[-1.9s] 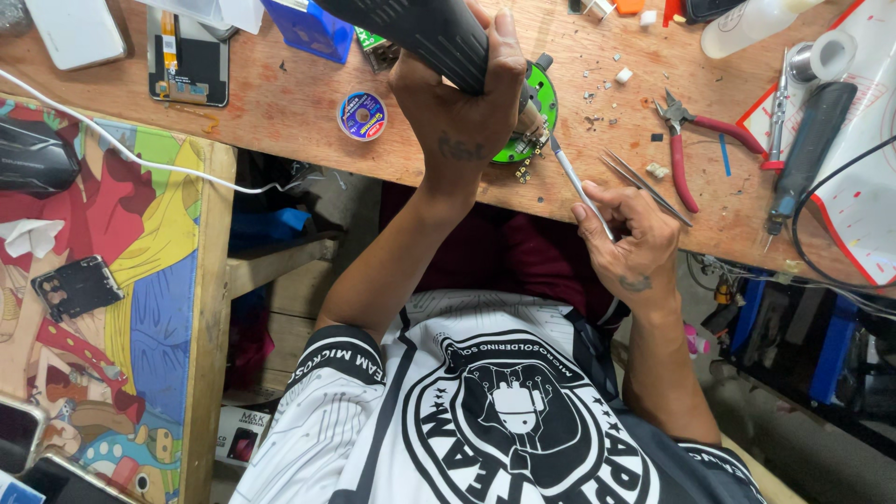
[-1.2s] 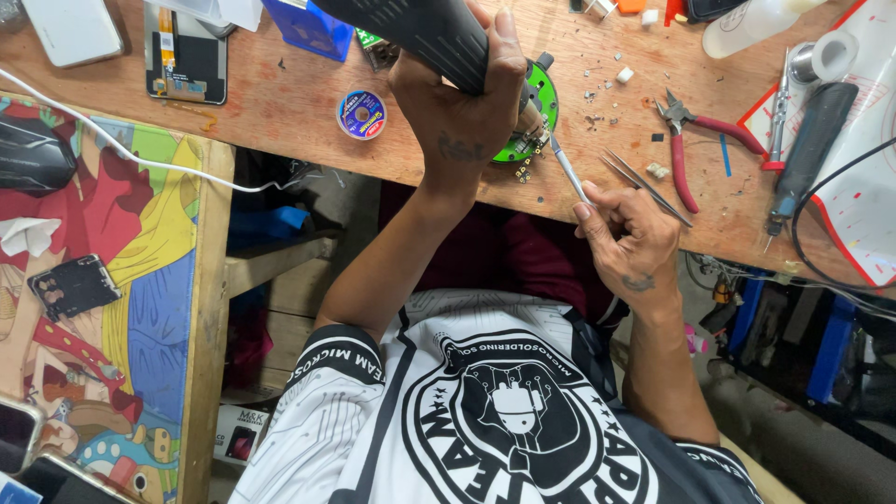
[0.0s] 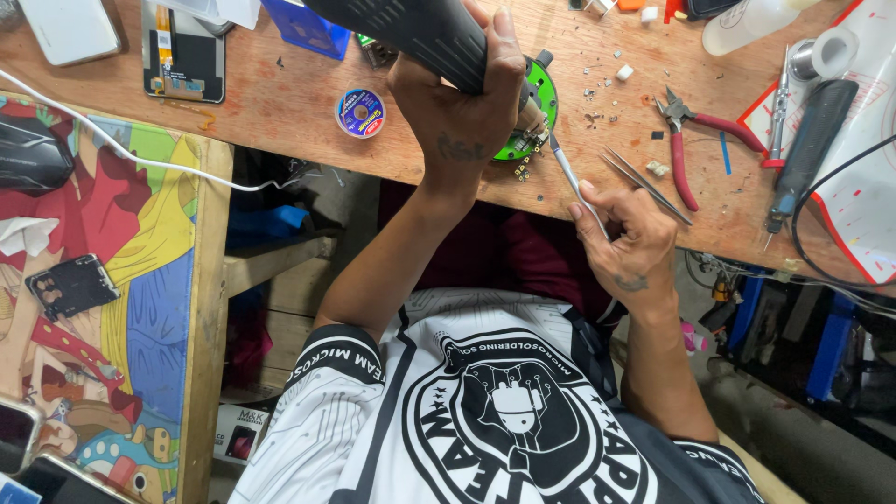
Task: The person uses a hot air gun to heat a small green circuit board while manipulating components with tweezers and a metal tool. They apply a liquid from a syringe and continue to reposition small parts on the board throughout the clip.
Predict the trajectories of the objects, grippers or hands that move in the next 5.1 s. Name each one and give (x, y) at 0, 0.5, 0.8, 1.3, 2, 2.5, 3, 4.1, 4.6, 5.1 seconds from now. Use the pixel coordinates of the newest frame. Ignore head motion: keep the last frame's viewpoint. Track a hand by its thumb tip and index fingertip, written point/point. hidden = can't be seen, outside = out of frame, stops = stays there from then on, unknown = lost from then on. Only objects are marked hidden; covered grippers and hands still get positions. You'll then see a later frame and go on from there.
left hand: (505, 21)/(505, 58) (508, 20)/(510, 53) (506, 20)/(506, 50) (520, 24)/(520, 51) (507, 23)/(507, 47) (511, 17)/(513, 43) (507, 19)/(507, 50) (517, 22)/(516, 43) (511, 19)/(509, 57) (508, 19)/(508, 51)

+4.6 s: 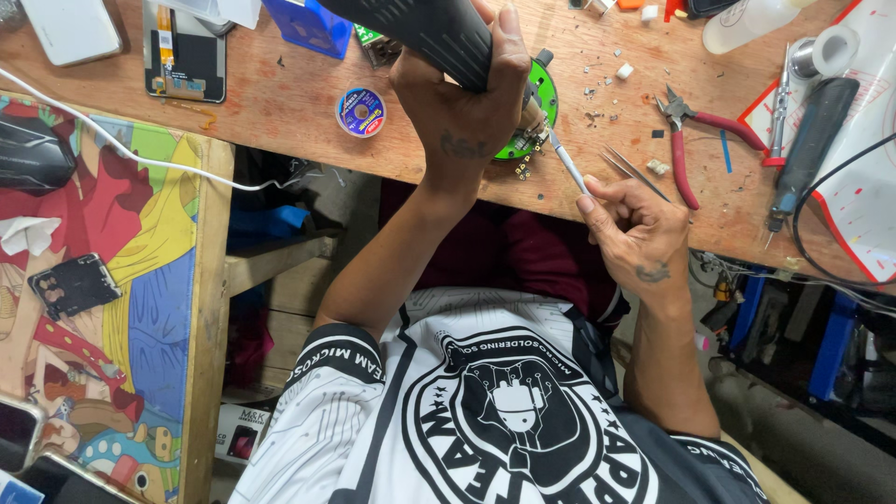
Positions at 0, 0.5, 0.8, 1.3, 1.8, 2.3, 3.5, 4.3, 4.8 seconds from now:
silver craft knife: (574, 171) (574, 171) (575, 172) (575, 170) (575, 171) (584, 170) (592, 162) (587, 161) (603, 160)
metal tweezers: (644, 181) (644, 181) (644, 181) (644, 181) (644, 181) (653, 158) (656, 144) (654, 152) (654, 152)
left hand: (511, 18)/(509, 56) (508, 18)/(508, 50) (505, 18)/(506, 52) (519, 25)/(516, 47) (505, 16)/(507, 42) (506, 17)/(508, 57) (503, 16)/(505, 44) (500, 22)/(500, 45) (493, 21)/(494, 44)
right hand: (585, 198)/(591, 183) (583, 201)/(590, 184) (584, 200)/(590, 183) (586, 200)/(591, 183) (586, 199)/(591, 184) (592, 196)/(600, 169) (604, 177)/(605, 157) (601, 177)/(603, 157) (618, 177)/(618, 155)

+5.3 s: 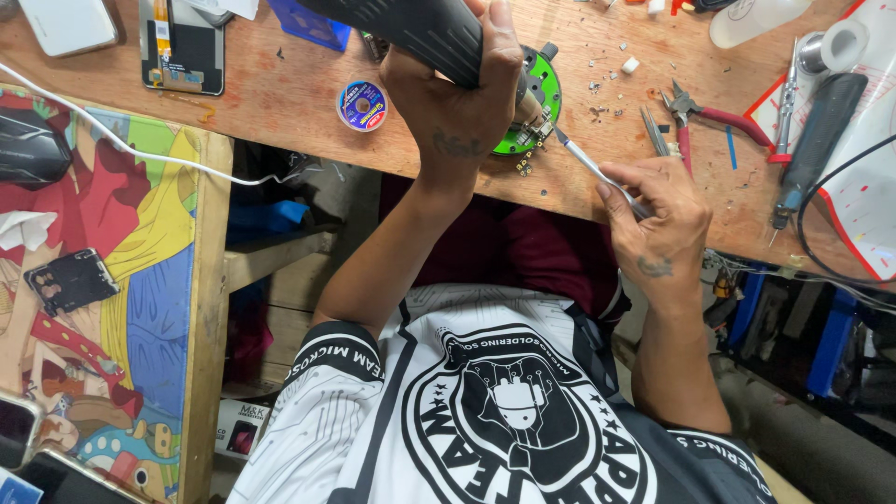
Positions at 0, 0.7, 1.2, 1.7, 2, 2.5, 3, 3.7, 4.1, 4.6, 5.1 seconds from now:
silver craft knife: (592, 167) (569, 168) stops
right hand: (604, 183)/(610, 161) (572, 200)/(582, 174) stops

